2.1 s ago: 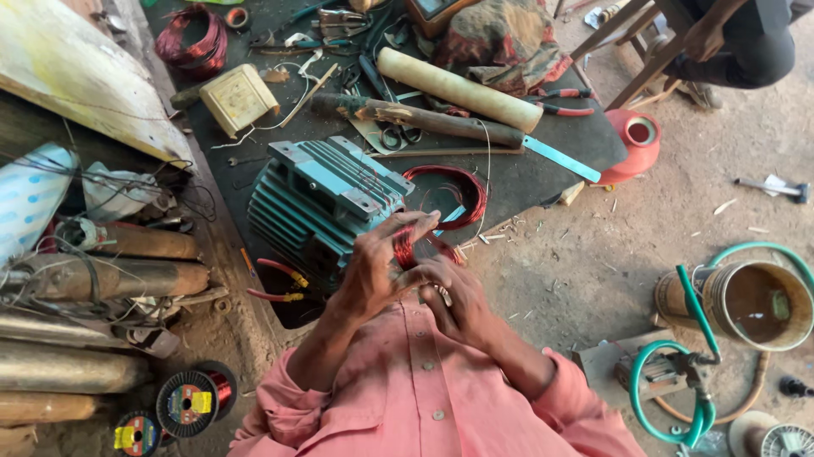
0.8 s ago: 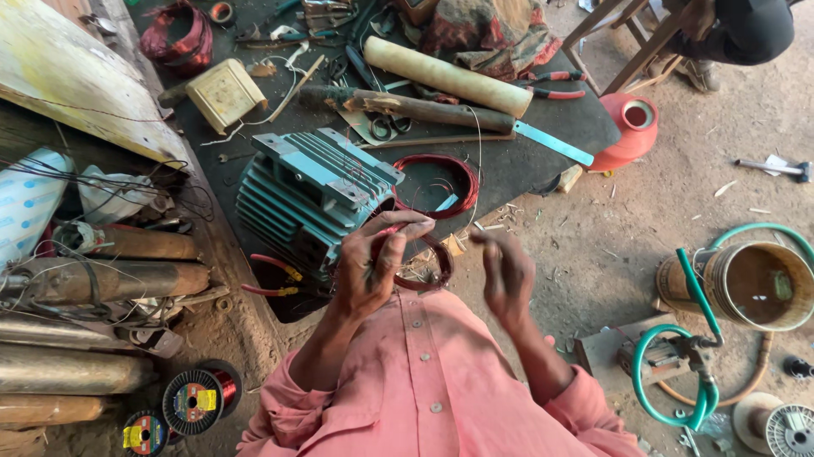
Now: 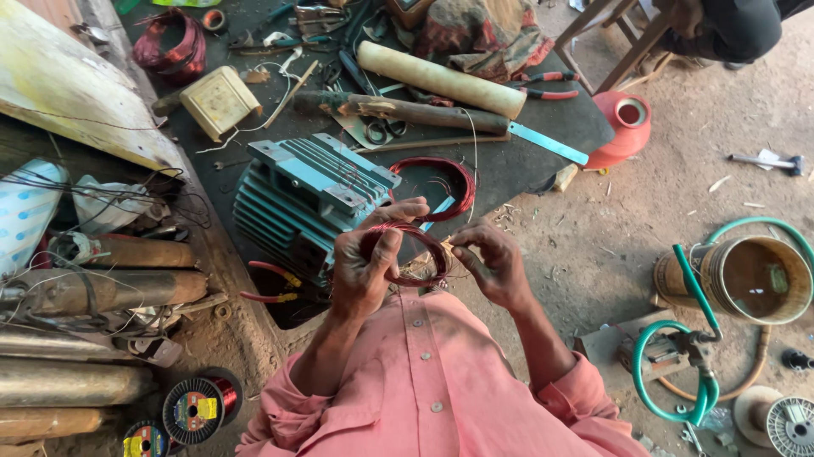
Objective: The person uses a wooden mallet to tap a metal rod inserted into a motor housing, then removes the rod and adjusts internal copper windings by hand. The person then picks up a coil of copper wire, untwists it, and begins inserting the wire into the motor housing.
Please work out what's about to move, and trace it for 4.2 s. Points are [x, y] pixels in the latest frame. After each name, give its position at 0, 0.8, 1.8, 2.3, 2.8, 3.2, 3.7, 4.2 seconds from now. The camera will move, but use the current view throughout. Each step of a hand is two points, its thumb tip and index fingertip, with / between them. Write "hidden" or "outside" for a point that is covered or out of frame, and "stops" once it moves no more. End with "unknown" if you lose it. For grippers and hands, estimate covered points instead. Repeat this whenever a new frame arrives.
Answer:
small coil of red copper wire: [407, 255] [415, 251] [414, 235] [408, 234] [408, 233] [424, 236] [436, 246] [430, 246]
left hand: [393, 230]/[415, 225] [409, 228]/[426, 207] [401, 224]/[396, 201] [397, 218]/[398, 207] [398, 212]/[392, 198] [391, 215]/[403, 196] [407, 222]/[400, 226] [400, 224]/[438, 248]
right hand: [454, 252]/[456, 244] [437, 253]/[434, 247] [439, 240]/[429, 219] [431, 239]/[422, 218] [424, 253]/[421, 219] [436, 227]/[423, 204] [443, 240]/[424, 203] [435, 245]/[429, 204]

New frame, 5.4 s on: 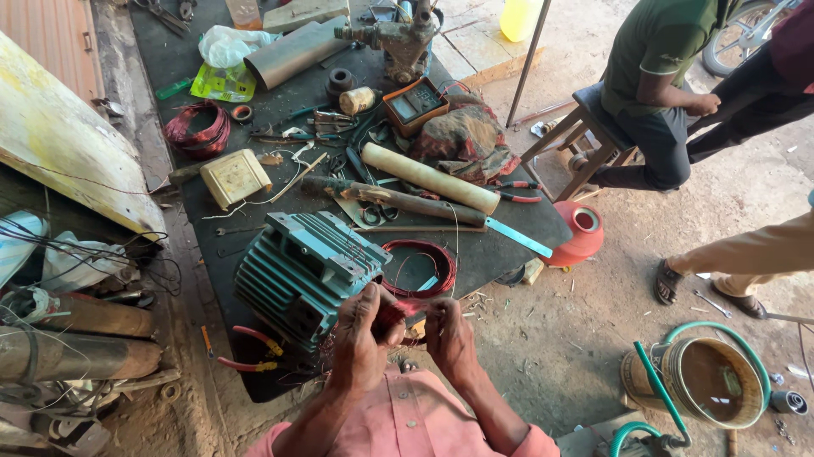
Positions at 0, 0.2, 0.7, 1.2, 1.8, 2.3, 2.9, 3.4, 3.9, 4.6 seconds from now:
small coil of red copper wire: [397, 316] [401, 319] [401, 320] [403, 328] [414, 329] [406, 331] [416, 326] [417, 320] [415, 327] [413, 326]
left hand: [367, 287]/[394, 314] [372, 290]/[398, 319] [421, 314]/[416, 320] [424, 322]/[424, 317] [430, 329]/[448, 296] [427, 320]/[439, 297] [432, 318]/[446, 283] [433, 307]/[450, 281] [420, 300]/[438, 282] [425, 315]/[439, 286]
right hand: [431, 312]/[435, 301] [429, 312]/[431, 299] [425, 310]/[427, 301] [423, 318]/[418, 309] [426, 318]/[424, 315] [423, 326]/[417, 321] [410, 361]/[410, 344] [406, 352]/[406, 349] [421, 374]/[410, 368] [410, 357]/[408, 364]

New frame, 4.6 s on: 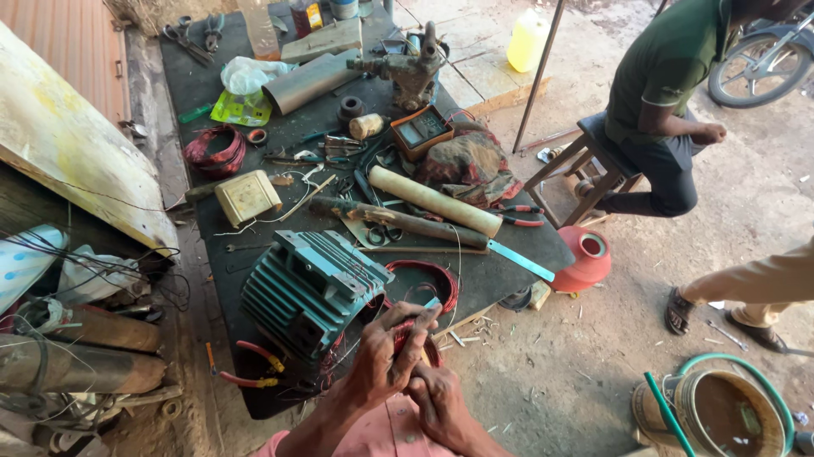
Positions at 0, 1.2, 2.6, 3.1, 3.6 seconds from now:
small coil of red copper wire: [412, 345] [427, 331] [424, 339] [423, 337] [419, 346]
left hand: [424, 334]/[438, 305] [432, 340]/[430, 331] [424, 330]/[430, 341] [419, 334]/[423, 340] [415, 338]/[424, 348]
right hand: [410, 377]/[407, 385] [444, 348]/[422, 347] [414, 363]/[412, 374] [427, 360]/[413, 368] [421, 365]/[407, 377]

